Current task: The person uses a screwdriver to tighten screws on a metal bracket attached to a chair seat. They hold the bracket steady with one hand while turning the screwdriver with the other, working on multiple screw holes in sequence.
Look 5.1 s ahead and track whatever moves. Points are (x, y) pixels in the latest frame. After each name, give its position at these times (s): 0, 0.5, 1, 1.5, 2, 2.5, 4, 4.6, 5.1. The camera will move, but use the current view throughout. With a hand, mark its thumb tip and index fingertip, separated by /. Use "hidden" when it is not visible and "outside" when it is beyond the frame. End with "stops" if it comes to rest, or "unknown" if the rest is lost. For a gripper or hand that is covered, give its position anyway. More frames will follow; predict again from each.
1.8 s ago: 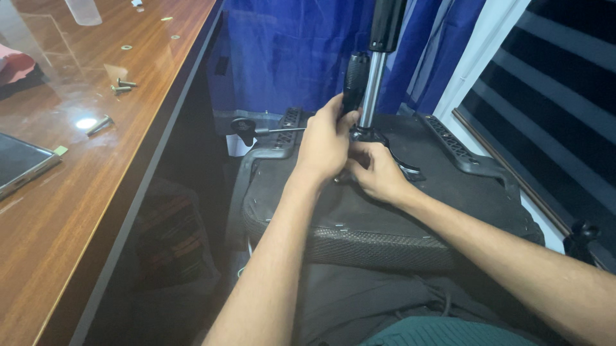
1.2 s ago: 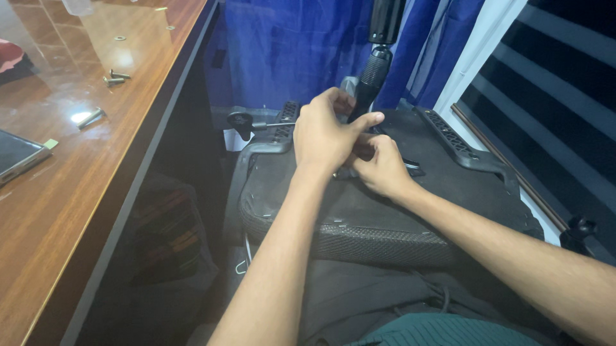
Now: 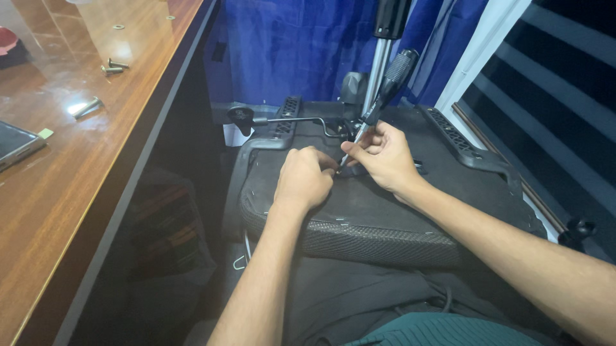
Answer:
black-handled screwdriver: (375, 108) (373, 106) (365, 105) (370, 106) (361, 103) (360, 101) (345, 100) (357, 99) (358, 100)
left hand: (330, 171)/(335, 166) (331, 175)/(334, 167) (331, 175)/(335, 167) (333, 175)/(336, 166) (333, 175)/(334, 167) (334, 175)/(334, 168) (312, 144)/(297, 111) stops
right hand: (344, 144)/(356, 139) (347, 143)/(345, 143) (342, 143)/(348, 140) (352, 137)/(345, 139) (341, 147)/(345, 142) (343, 137)/(340, 144) (337, 144)/(341, 139) stops

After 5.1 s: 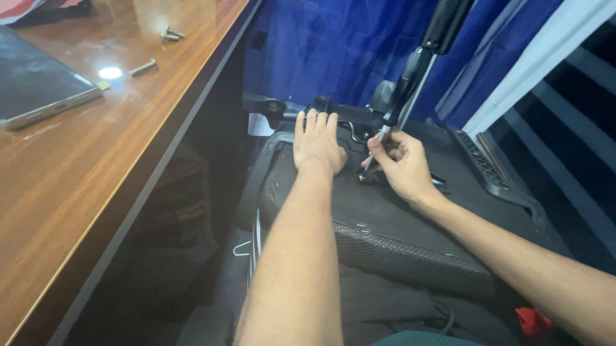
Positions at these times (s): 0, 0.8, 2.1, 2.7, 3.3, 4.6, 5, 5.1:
right hand: (370, 141)/(370, 145) (361, 139)/(362, 142) (366, 151)/(370, 152) (371, 141)/(364, 156) (367, 148)/(377, 147) (366, 148)/(368, 158) (370, 150)/(372, 151) (372, 149)/(369, 148)

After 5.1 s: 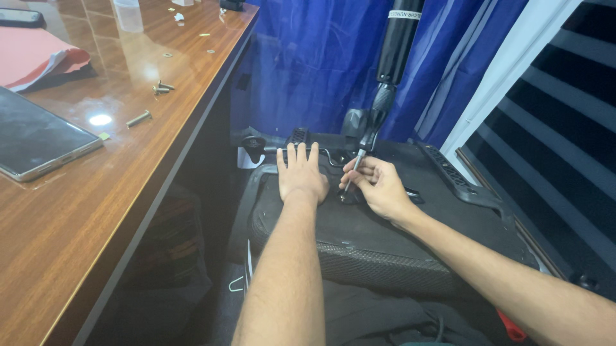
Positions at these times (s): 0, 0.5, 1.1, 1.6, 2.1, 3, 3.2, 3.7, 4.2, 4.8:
black-handled screwdriver: (370, 135) (363, 135) (368, 134) (355, 132) (360, 133) (368, 133) (364, 133) (337, 141) (366, 131) (369, 132)
right hand: (347, 172)/(344, 171) (343, 169)/(341, 175) (351, 164)/(347, 168) (340, 172)/(348, 170) (349, 165)/(345, 173) (347, 173)/(341, 162) (346, 167)/(344, 170) (336, 178)/(339, 172) (347, 165)/(345, 174) (345, 168)/(348, 169)

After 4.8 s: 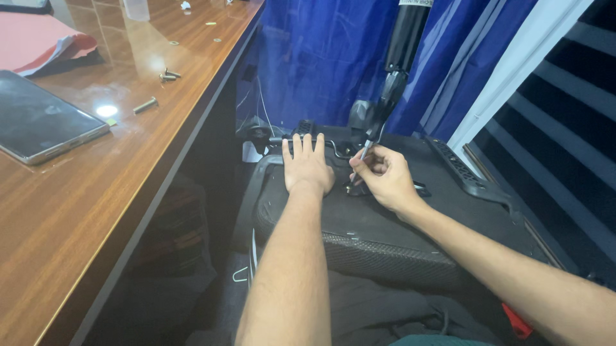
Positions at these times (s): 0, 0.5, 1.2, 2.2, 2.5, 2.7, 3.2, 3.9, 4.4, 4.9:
black-handled screwdriver: (376, 125) (375, 123) (373, 124) (379, 127) (378, 125) (374, 124) (374, 126) (419, 112) (400, 140) (367, 161)
right hand: (351, 162)/(354, 163) (357, 157)/(352, 150) (349, 165)/(349, 164) (355, 161)/(352, 157) (366, 147)/(357, 161) (344, 163)/(346, 167) (346, 167)/(349, 167) (406, 126)/(397, 145) (402, 148)/(400, 144) (385, 169)/(361, 142)

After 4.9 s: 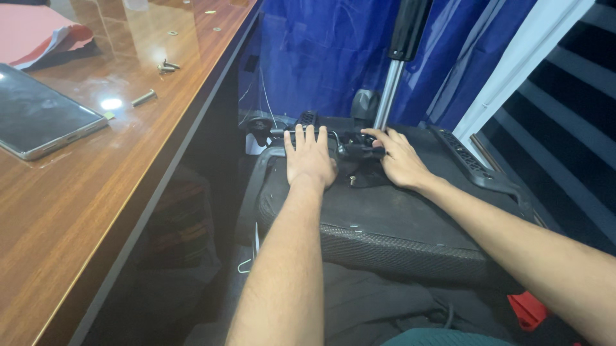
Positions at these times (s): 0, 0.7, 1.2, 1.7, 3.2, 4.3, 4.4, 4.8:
left hand: (331, 163)/(320, 125) (352, 183)/(352, 176) (356, 179)/(348, 179) (359, 178)/(343, 173) (360, 176)/(345, 177) (354, 172)/(348, 173) (357, 172)/(346, 177) (360, 178)/(346, 179)

